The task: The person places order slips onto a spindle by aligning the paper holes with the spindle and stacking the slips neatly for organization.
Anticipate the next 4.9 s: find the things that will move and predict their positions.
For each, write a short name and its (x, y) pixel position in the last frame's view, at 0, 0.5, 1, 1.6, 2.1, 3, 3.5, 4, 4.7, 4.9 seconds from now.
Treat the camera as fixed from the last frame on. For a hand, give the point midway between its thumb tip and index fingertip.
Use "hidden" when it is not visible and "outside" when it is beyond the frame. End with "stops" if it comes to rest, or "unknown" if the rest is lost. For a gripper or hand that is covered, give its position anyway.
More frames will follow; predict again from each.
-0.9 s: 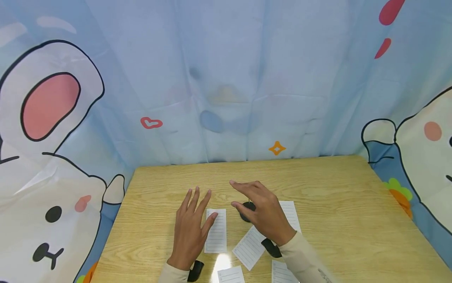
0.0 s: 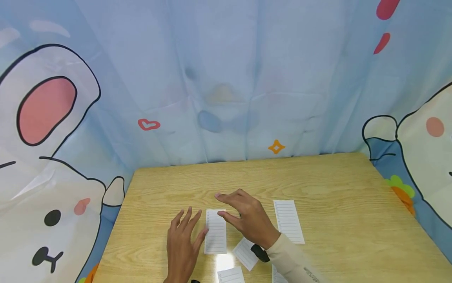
left hand: (218, 218) (217, 225) (216, 229) (215, 232) (216, 237) (217, 239) stops

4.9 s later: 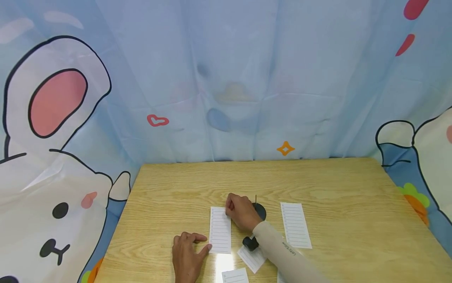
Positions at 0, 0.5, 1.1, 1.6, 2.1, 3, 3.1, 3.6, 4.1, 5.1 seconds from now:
white lined order slip: (220, 230) (220, 230) (216, 230) (215, 227) (213, 225) (210, 221) (210, 221) (211, 218) (218, 213) (234, 209)
left hand: (223, 240) (222, 240) (220, 238) (217, 235) (213, 233) (208, 229) (208, 228) (208, 225) (214, 221) (229, 215)
right hand: (240, 206) (239, 207) (239, 208) (238, 205) (237, 203) (231, 201) (231, 200) (234, 197) (242, 193) (259, 189)

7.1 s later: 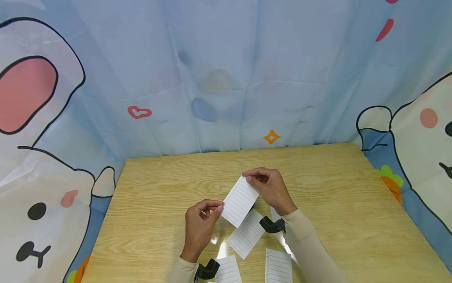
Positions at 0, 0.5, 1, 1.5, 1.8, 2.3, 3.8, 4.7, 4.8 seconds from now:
right hand: (257, 175) (259, 177) (260, 179) (261, 181) (261, 181) (262, 180) (261, 181) (261, 185) (261, 186)

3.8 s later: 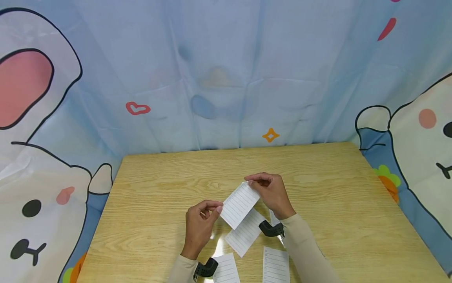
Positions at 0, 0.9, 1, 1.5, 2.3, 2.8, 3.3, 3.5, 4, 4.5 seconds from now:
white lined order slip: (239, 204) (240, 208) (240, 208) (240, 210) (238, 211) (236, 213) (235, 212) stops
right hand: (260, 179) (260, 184) (260, 185) (260, 187) (258, 189) (258, 192) (258, 194) stops

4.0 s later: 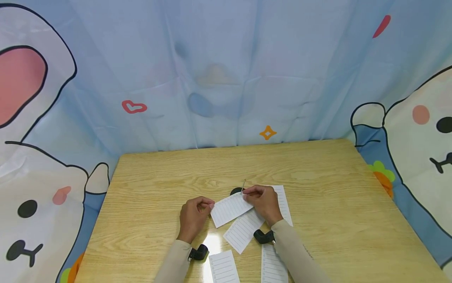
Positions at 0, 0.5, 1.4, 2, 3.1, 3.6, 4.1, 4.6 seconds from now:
left hand: (227, 201) (226, 201) (225, 199) (224, 200) (223, 202) (231, 211) (234, 220) (238, 226)
right hand: (255, 193) (255, 193) (255, 194) (256, 195) (257, 195) (262, 197) (265, 203) (267, 205)

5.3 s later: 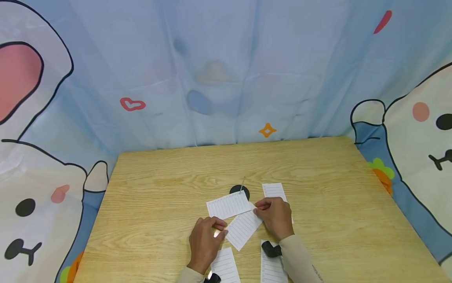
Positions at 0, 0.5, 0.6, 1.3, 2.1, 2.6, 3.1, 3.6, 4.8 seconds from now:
white lined order slip: (243, 226) (243, 227) (244, 227) (244, 228) (246, 229) (244, 225) (242, 221) (243, 216) (240, 212)
left hand: (239, 225) (239, 225) (239, 225) (239, 226) (239, 224) (236, 220) (233, 216) (235, 214) (233, 212)
right hand: (267, 206) (267, 208) (268, 208) (270, 210) (271, 210) (270, 208) (268, 205) (267, 202) (267, 196)

